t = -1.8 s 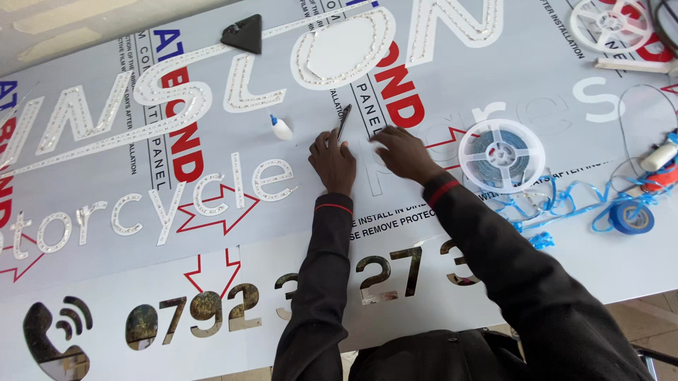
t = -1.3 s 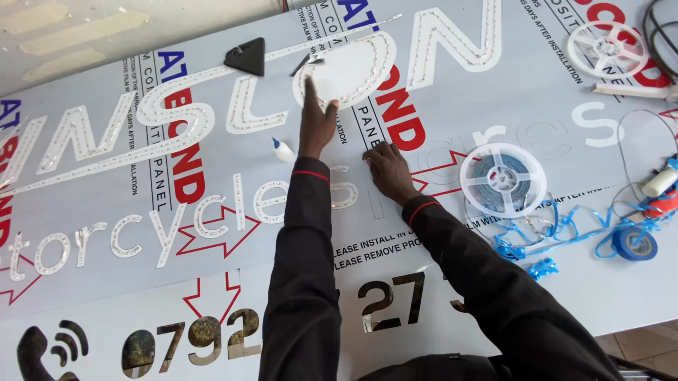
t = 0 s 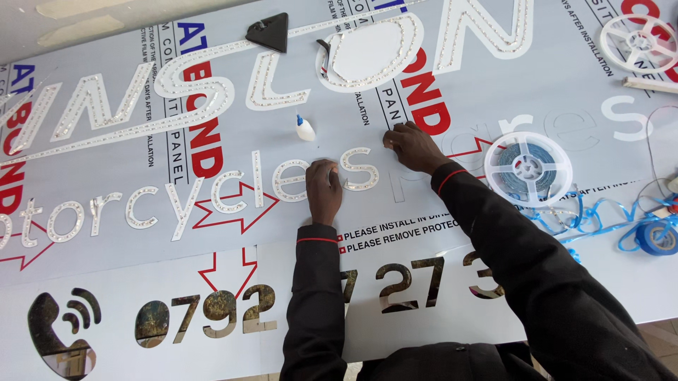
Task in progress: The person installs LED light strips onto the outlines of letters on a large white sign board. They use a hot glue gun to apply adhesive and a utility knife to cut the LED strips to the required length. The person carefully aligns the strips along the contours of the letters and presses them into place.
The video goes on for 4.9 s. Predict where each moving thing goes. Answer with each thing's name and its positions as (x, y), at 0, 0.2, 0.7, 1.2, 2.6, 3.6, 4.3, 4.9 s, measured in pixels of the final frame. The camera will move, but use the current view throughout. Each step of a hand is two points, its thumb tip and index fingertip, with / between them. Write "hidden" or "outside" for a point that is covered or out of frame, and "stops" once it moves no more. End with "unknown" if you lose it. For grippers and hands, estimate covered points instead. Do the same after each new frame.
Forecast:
curled black scrap of protective film: hidden hidden (395, 150) (446, 131) (336, 154) hidden (335, 105) (335, 105)
left hand: (332, 169)/(338, 165) (332, 169)/(338, 165) (351, 166)/(349, 161) (429, 148)/(433, 148) (368, 168)/(367, 149) (395, 151)/(398, 146) (360, 137)/(353, 123) (362, 139)/(356, 123)
right hand: (392, 145)/(386, 144) (390, 143)/(386, 142) (405, 153)/(405, 159) (493, 160)/(485, 159) (408, 196)/(407, 196) (456, 179)/(453, 173) (413, 145)/(411, 146) (416, 146)/(411, 147)

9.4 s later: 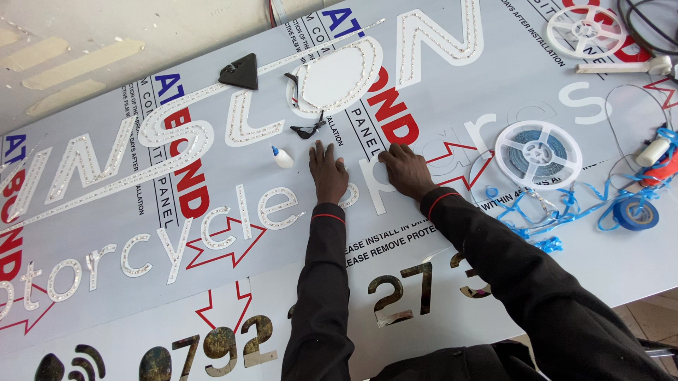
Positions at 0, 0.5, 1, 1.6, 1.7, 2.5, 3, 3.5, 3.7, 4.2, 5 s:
left hand: (340, 158)/(332, 143) (340, 158)/(331, 144) (340, 158)/(331, 144) (340, 159)/(332, 144) (339, 159)/(332, 144) (384, 175)/(384, 180) stops
right hand: (387, 159)/(382, 161) (390, 160)/(385, 160) (390, 161)/(385, 160) (391, 160)/(386, 160) (391, 160)/(386, 160) (394, 150)/(390, 148) stops

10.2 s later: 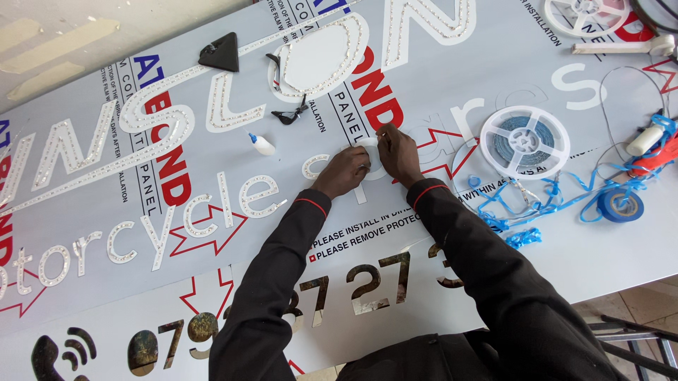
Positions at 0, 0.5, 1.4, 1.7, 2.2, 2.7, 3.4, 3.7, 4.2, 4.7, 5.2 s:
left hand: (366, 165)/(368, 170) (368, 166)/(368, 171) (368, 166)/(367, 171) (368, 167)/(366, 172) (370, 164)/(366, 170) (366, 163)/(365, 170) (365, 165)/(364, 170) (365, 166)/(364, 171) (365, 163)/(366, 166) (354, 154)/(356, 155) (352, 155)/(354, 156)
right hand: (383, 137)/(378, 134) (383, 138)/(377, 134) (383, 138)/(377, 133) (383, 137)/(378, 134) (383, 137)/(378, 134) (383, 137)/(378, 134) (382, 138)/(377, 134) (382, 138)/(376, 134) (382, 137)/(377, 134) (366, 164)/(367, 162) (364, 170)/(367, 169)

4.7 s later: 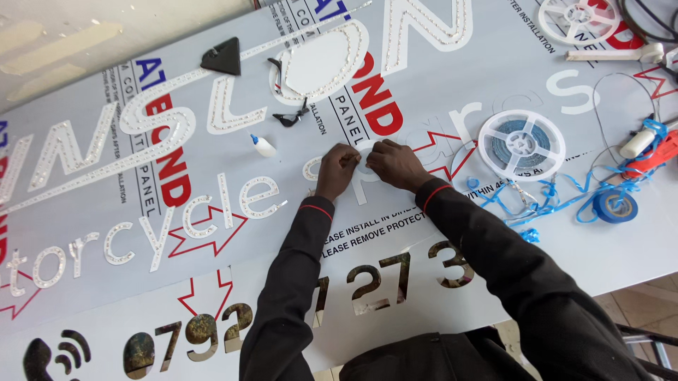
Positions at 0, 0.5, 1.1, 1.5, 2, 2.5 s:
small black and grey film piece: hidden (364, 159) (363, 160) (363, 161) (369, 164) (318, 71)
left hand: (358, 153)/(359, 154) (356, 154)/(357, 155) (355, 153)/(357, 154) (354, 153)/(357, 156) (359, 159)/(363, 153) (309, 78)/(310, 79)
right hand: (369, 163)/(370, 162) (367, 169)/(369, 168) (367, 162)/(367, 162) (375, 173)/(371, 171) (405, 133)/(404, 136) (415, 159)/(412, 157)

